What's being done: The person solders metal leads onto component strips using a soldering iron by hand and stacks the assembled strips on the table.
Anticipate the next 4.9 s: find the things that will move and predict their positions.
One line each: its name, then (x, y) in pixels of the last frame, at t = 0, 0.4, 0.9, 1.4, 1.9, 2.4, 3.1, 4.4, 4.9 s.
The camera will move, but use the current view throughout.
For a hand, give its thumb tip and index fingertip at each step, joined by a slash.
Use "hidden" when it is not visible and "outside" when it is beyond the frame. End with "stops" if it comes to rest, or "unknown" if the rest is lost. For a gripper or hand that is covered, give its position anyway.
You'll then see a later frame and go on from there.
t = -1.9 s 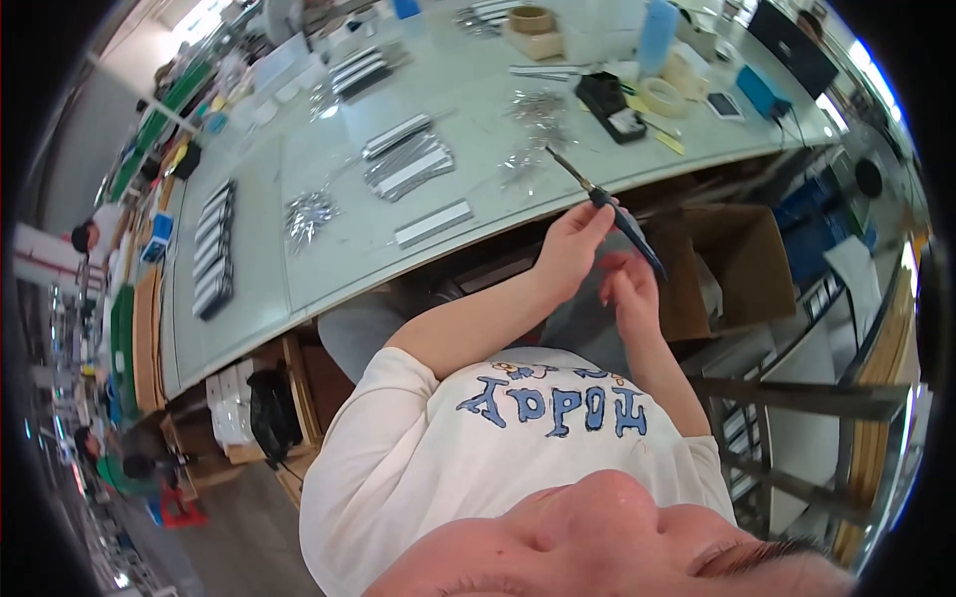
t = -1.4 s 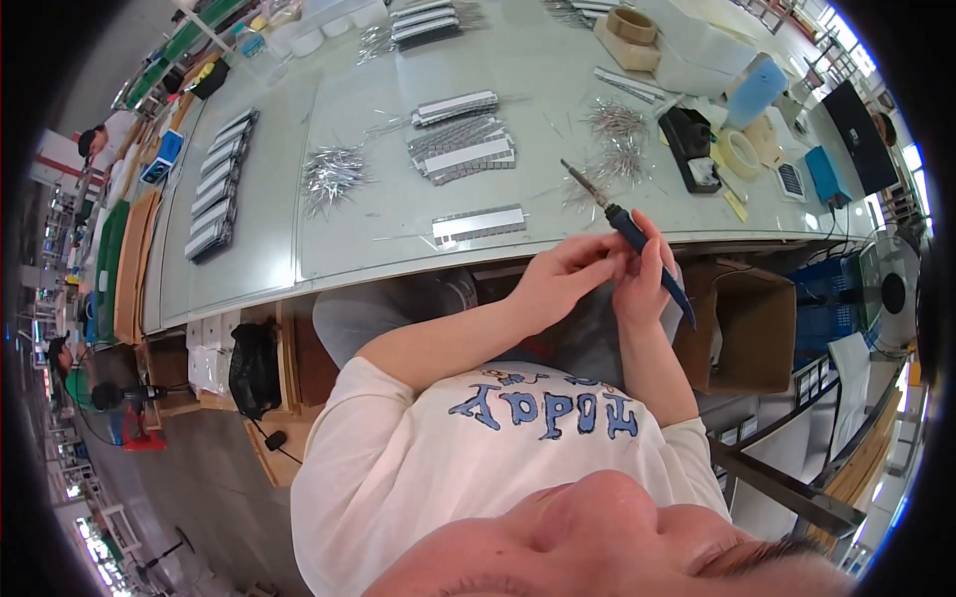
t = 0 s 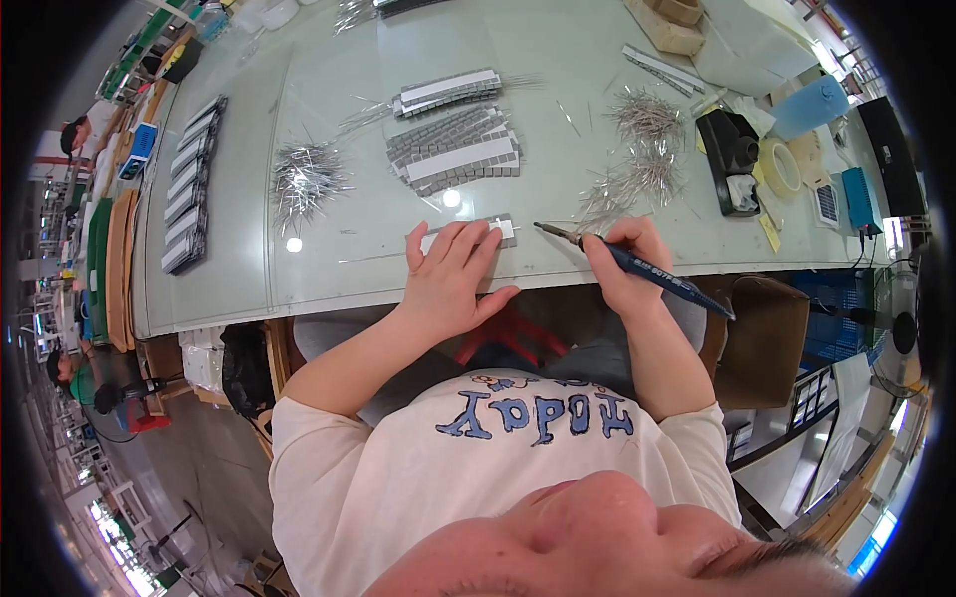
blue soldering iron: (623, 258) (621, 249) (620, 247) (620, 245) (621, 244) (629, 229) (609, 217) (618, 226) (612, 227)
left hand: (508, 290)/(497, 235) (519, 293)/(501, 234) (522, 295)/(505, 229) (524, 296)/(507, 227) (522, 294)/(507, 227) (522, 295)/(507, 228) (518, 420)/(529, 400) (616, 557)/(619, 523) (603, 510)/(591, 477)
right hand: (584, 239)/(612, 240) (582, 227)/(603, 232) (583, 225)/(602, 229) (583, 225)/(604, 230) (585, 223)/(604, 228) (604, 209)/(622, 214) (582, 199)/(602, 199) (581, 203)/(598, 207) (573, 204)/(591, 208)

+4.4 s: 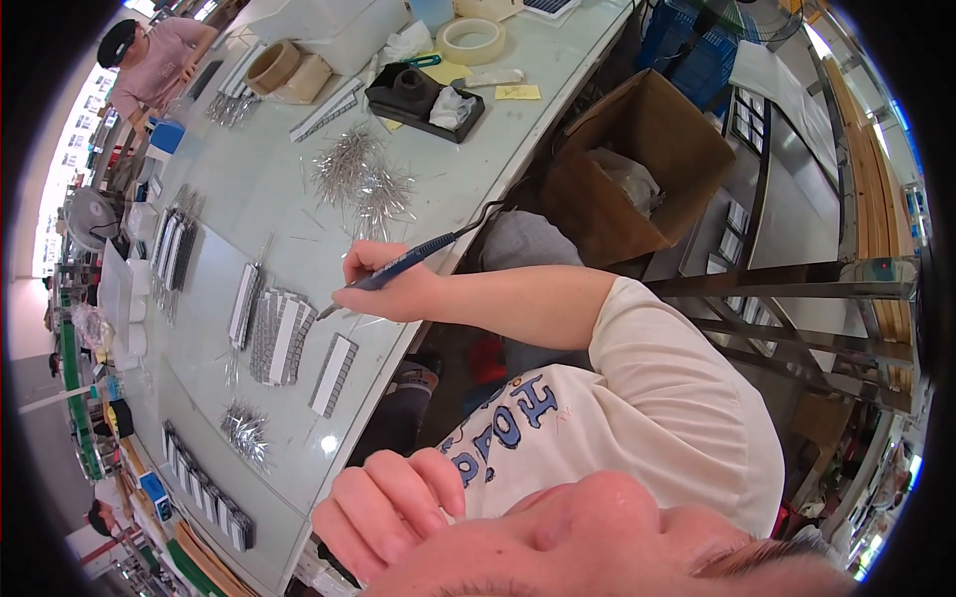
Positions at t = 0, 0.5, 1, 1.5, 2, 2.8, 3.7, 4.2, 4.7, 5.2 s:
left hand: (376, 595)/(397, 565) (389, 558)/(382, 534) (593, 500)/(618, 460) (482, 399)/(486, 392) (423, 437)/(419, 431) (429, 439)/(426, 433) (438, 441)/(437, 434) (441, 435)/(441, 428) (444, 420)/(445, 411) (451, 418)/(453, 407)

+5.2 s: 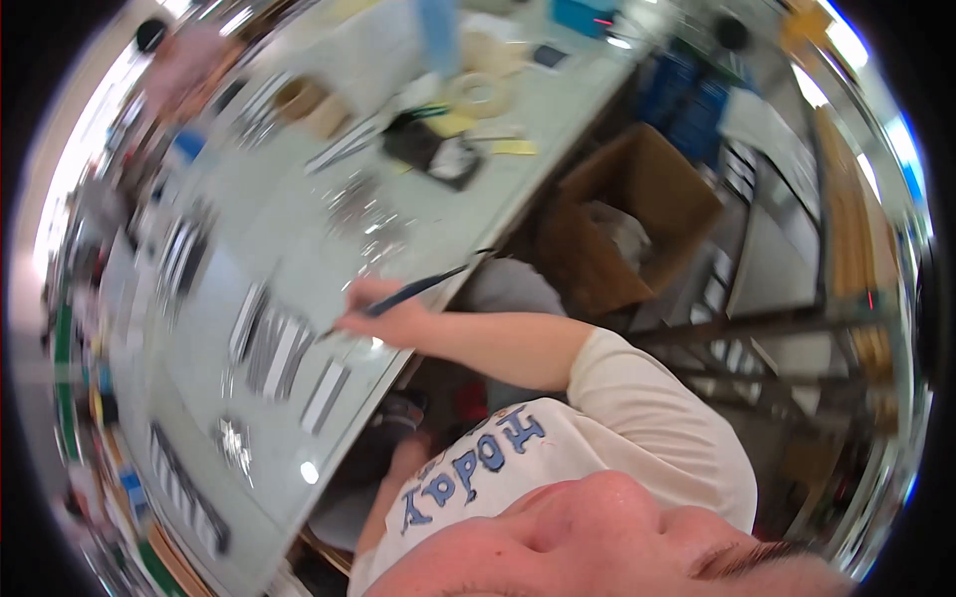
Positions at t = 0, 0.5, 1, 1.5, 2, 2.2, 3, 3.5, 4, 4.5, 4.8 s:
blue soldering iron: (385, 304) (392, 277) (391, 280) (399, 262) (403, 252) (400, 265) (384, 268) (385, 269) (392, 264) (403, 245) (393, 253)
gray and white component strip: (324, 396) (327, 387) (347, 424) (317, 406) (252, 301) (261, 315) (250, 305) stops
gray and white component strip: (282, 357) (282, 357) (282, 357) (282, 357) (282, 357) (282, 357) (282, 357) (282, 357) (284, 337) (305, 364) (333, 387)
left hand: (434, 443)/(437, 433) (384, 406)/(332, 383) (361, 439)/(343, 419) (307, 419)/(298, 403) (248, 303)/(246, 295) (260, 334)/(249, 316) (284, 356)/(269, 339) (286, 359)/(272, 341) (292, 359)/(278, 346) (314, 380)/(295, 361) (376, 387)/(351, 362)
right hand: (345, 320)/(362, 308) (362, 281)/(376, 273) (363, 283)/(377, 274) (372, 262)/(385, 256) (372, 254)/(386, 248) (347, 274)/(367, 268) (340, 279)/(357, 270) (341, 280)/(359, 270) (350, 270)/(369, 262) (372, 247)/(387, 242) (364, 251)/(379, 245)

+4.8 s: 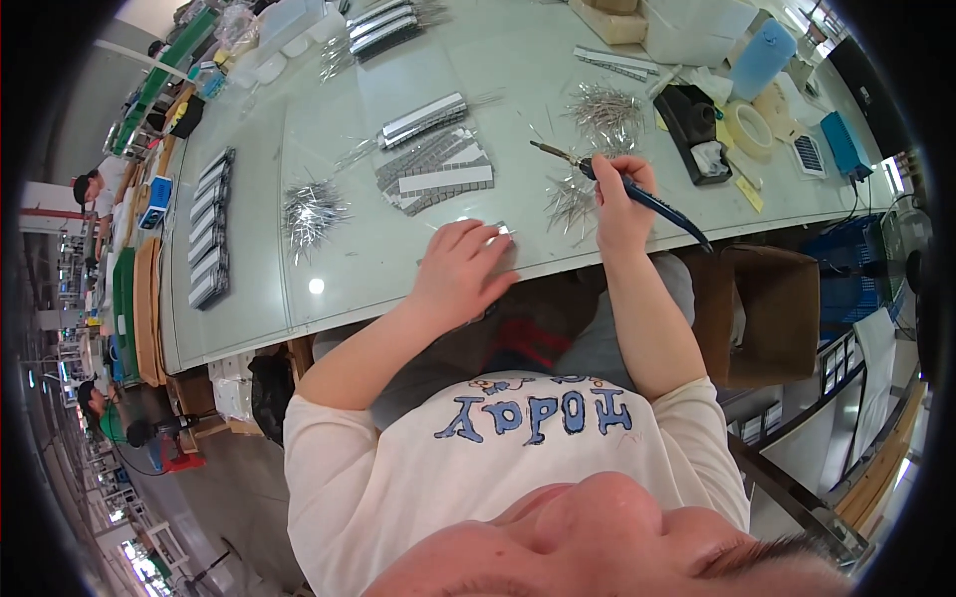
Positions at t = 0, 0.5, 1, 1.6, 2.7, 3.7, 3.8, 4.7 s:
blue soldering iron: (617, 182) (625, 188) (606, 234) (602, 233) (591, 209) (495, 260) (496, 257) (490, 248)
left hand: (503, 275)/(503, 237) (515, 272)/(517, 222) (496, 295)/(484, 243) (498, 297)/(488, 241) (383, 246)/(356, 216) (434, 316)/(407, 276) (434, 316)/(408, 275) (415, 318)/(394, 283)
right hand: (596, 159)/(608, 165) (604, 167)/(617, 171) (568, 219)/(589, 221) (565, 220)/(584, 221) (572, 192)/(585, 194) (461, 255)/(479, 249) (462, 255)/(480, 250) (455, 247)/(471, 244)

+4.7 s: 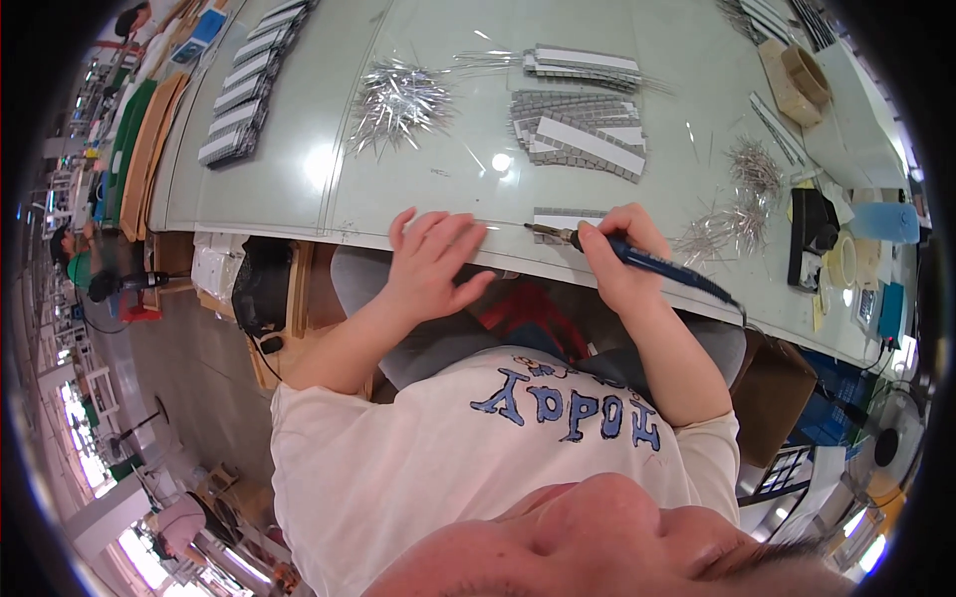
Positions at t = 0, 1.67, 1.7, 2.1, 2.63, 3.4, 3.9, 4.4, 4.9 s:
blue soldering iron: (620, 251) (725, 269) (726, 269) (738, 262) (736, 264) (728, 263) (745, 246) stops
gray and white component strip: (586, 228) hidden hidden (592, 232) (592, 232) (592, 232) (592, 232) (590, 232) (564, 258)
right hand: (582, 228)/(601, 235) (702, 243)/(715, 255) (701, 244)/(714, 255) (720, 234)/(729, 244) (709, 237)/(722, 247) (702, 239)/(715, 249) (734, 217)/(740, 228) stops

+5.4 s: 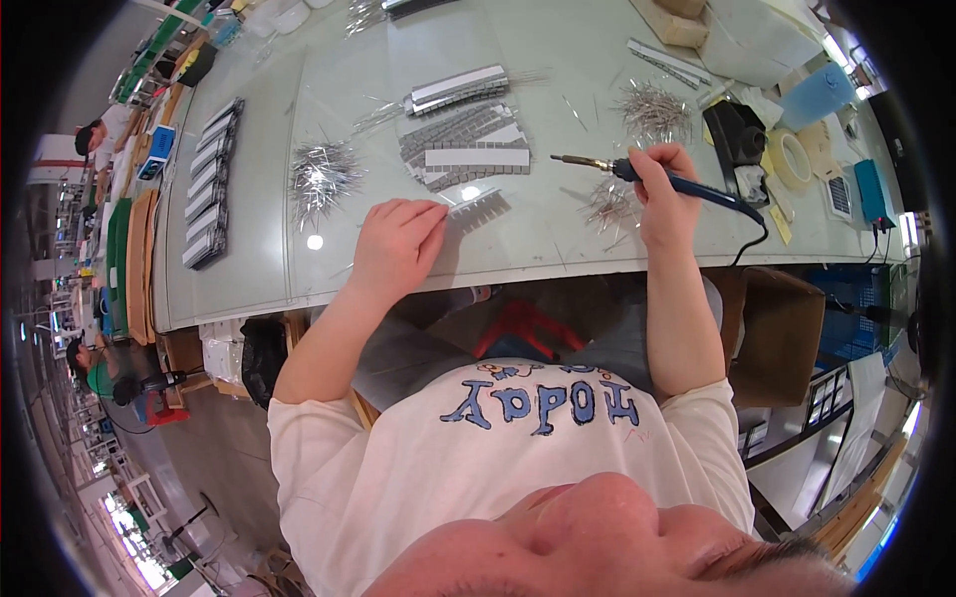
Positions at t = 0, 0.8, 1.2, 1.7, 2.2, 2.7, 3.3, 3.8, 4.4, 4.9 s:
blue soldering iron: (654, 178) (691, 171) (689, 173) (688, 174) (683, 176) (646, 226) (629, 232) (627, 235) (628, 213) (511, 225)
gray and white component strip: (457, 218) (460, 86) stops
gray and white component strip: (476, 157) (476, 157) (481, 155) (483, 216) (480, 245) (479, 243) (486, 235) stops
thin metal lead: hidden hidden hidden hidden (359, 263) (359, 263) (359, 263) (359, 263) (381, 253) (401, 245)
left hand: (438, 225)/(443, 210) (482, 163)/(481, 130) (480, 172)/(483, 145) (474, 233)/(477, 203) (563, 304)/(569, 250) (514, 296)/(500, 238) (512, 291)/(504, 231) (513, 291)/(505, 231) (417, 292)/(379, 256) (439, 287)/(406, 245)
right hand: (633, 153)/(646, 161) (686, 144)/(693, 158) (682, 145)/(690, 159) (682, 145)/(689, 159) (675, 147)/(683, 161) (616, 206)/(632, 210) (596, 218)/(614, 222) (596, 221)/(613, 226) (603, 198)/(618, 198) (480, 219)/(496, 215)

